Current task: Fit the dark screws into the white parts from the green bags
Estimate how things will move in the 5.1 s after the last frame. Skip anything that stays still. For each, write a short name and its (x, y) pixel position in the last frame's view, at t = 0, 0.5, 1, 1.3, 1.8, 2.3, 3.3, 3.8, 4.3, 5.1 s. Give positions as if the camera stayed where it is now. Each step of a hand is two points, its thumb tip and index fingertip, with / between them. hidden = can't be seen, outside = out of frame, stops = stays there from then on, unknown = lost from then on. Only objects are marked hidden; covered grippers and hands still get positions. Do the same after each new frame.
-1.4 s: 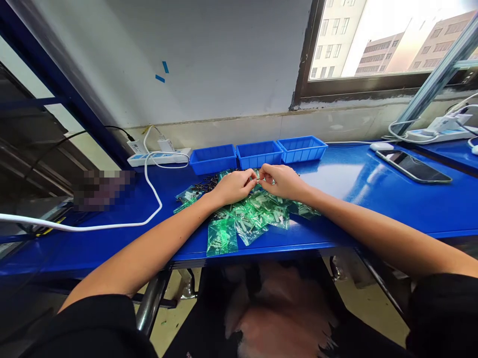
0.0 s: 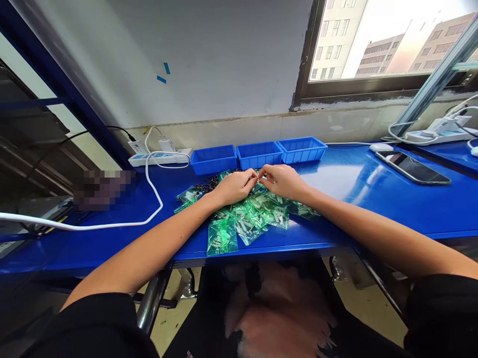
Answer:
dark screw with small white part: (258, 177) (258, 177) (258, 178) (258, 178) (257, 178) (256, 177) (258, 177) (290, 147) (306, 147) (287, 151)
left hand: (255, 180)/(256, 182) (255, 181)/(256, 182) (256, 178)/(253, 187) (255, 180)/(255, 184) (254, 180)/(254, 182) (254, 178)/(252, 184) (255, 182)/(255, 183) (238, 167)/(239, 164) (194, 194)/(189, 190) (193, 176)/(187, 178)
right hand: (262, 181)/(258, 178) (264, 181)/(260, 180) (263, 181)/(259, 179) (262, 179)/(258, 181) (262, 181)/(259, 182) (261, 179)/(258, 181) (262, 178)/(258, 178) (292, 150)/(289, 151) (308, 149)/(306, 150) (288, 152)/(287, 154)

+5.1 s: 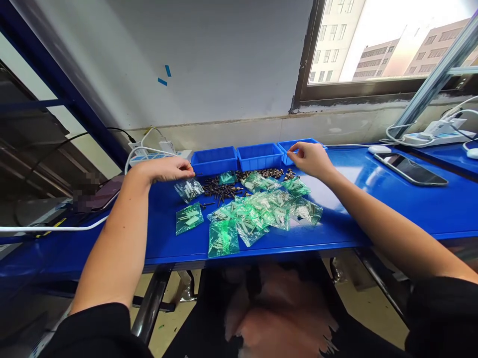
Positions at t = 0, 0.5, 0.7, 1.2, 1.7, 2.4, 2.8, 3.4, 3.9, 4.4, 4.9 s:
small green bag of white parts: (189, 189) (223, 182) (239, 187) (247, 192) (247, 188) (253, 181) (253, 180) (255, 175) stops
left hand: (193, 177)/(188, 179) (222, 165)/(221, 170) (240, 169)/(239, 176) (239, 171)/(238, 176) (238, 181)/(242, 183) (246, 179)/(244, 183) (245, 177)/(245, 181) (253, 176)/(251, 180) (258, 179)/(253, 180) (256, 177)/(254, 175) (255, 180)/(256, 172)
right hand: (288, 154)/(287, 156) (254, 186)/(252, 184) (251, 190)/(249, 181) (254, 188)/(252, 194) (255, 188)/(250, 192) (258, 173)/(257, 175) (257, 179)/(266, 183) (255, 180)/(262, 182) (252, 184)/(260, 184) (255, 182)/(261, 184) (255, 181)/(263, 181)

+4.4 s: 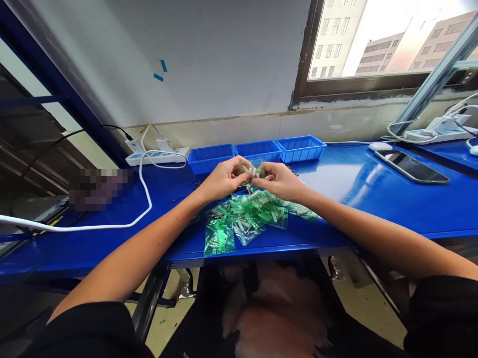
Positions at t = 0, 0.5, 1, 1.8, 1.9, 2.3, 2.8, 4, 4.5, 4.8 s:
left hand: (253, 175)/(251, 172) (252, 178)/(254, 170) (255, 179)/(255, 169) (256, 187)/(256, 168) (256, 185)/(255, 167) (253, 180)/(255, 162) (256, 180)/(255, 164) (253, 176)/(252, 164) (252, 181)/(254, 168) (253, 180)/(254, 168)

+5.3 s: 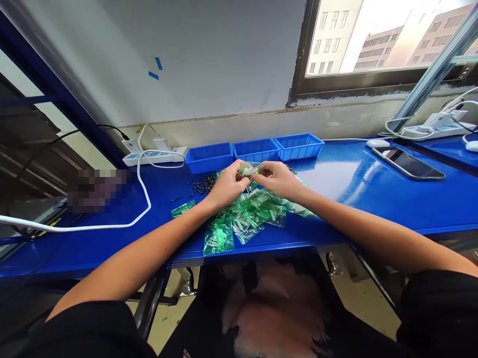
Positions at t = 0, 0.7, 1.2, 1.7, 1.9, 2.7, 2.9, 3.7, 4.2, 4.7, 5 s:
left hand: (248, 180)/(250, 173) (254, 176)/(247, 174) (255, 175)/(251, 170) (253, 175)/(250, 174) (250, 177)/(250, 178) (253, 170)/(252, 177) (253, 170)/(251, 176) (251, 170)/(250, 175) (256, 172)/(253, 174) (259, 181)/(257, 176) (260, 178)/(254, 177)
right hand: (251, 176)/(258, 180) (255, 173)/(258, 177) (255, 170)/(259, 176) (252, 172)/(257, 174) (250, 173)/(255, 176) (253, 168)/(258, 172) (256, 163)/(261, 168) (252, 169)/(258, 174) (253, 171)/(256, 174) (259, 172)/(266, 173) (257, 173)/(261, 174)

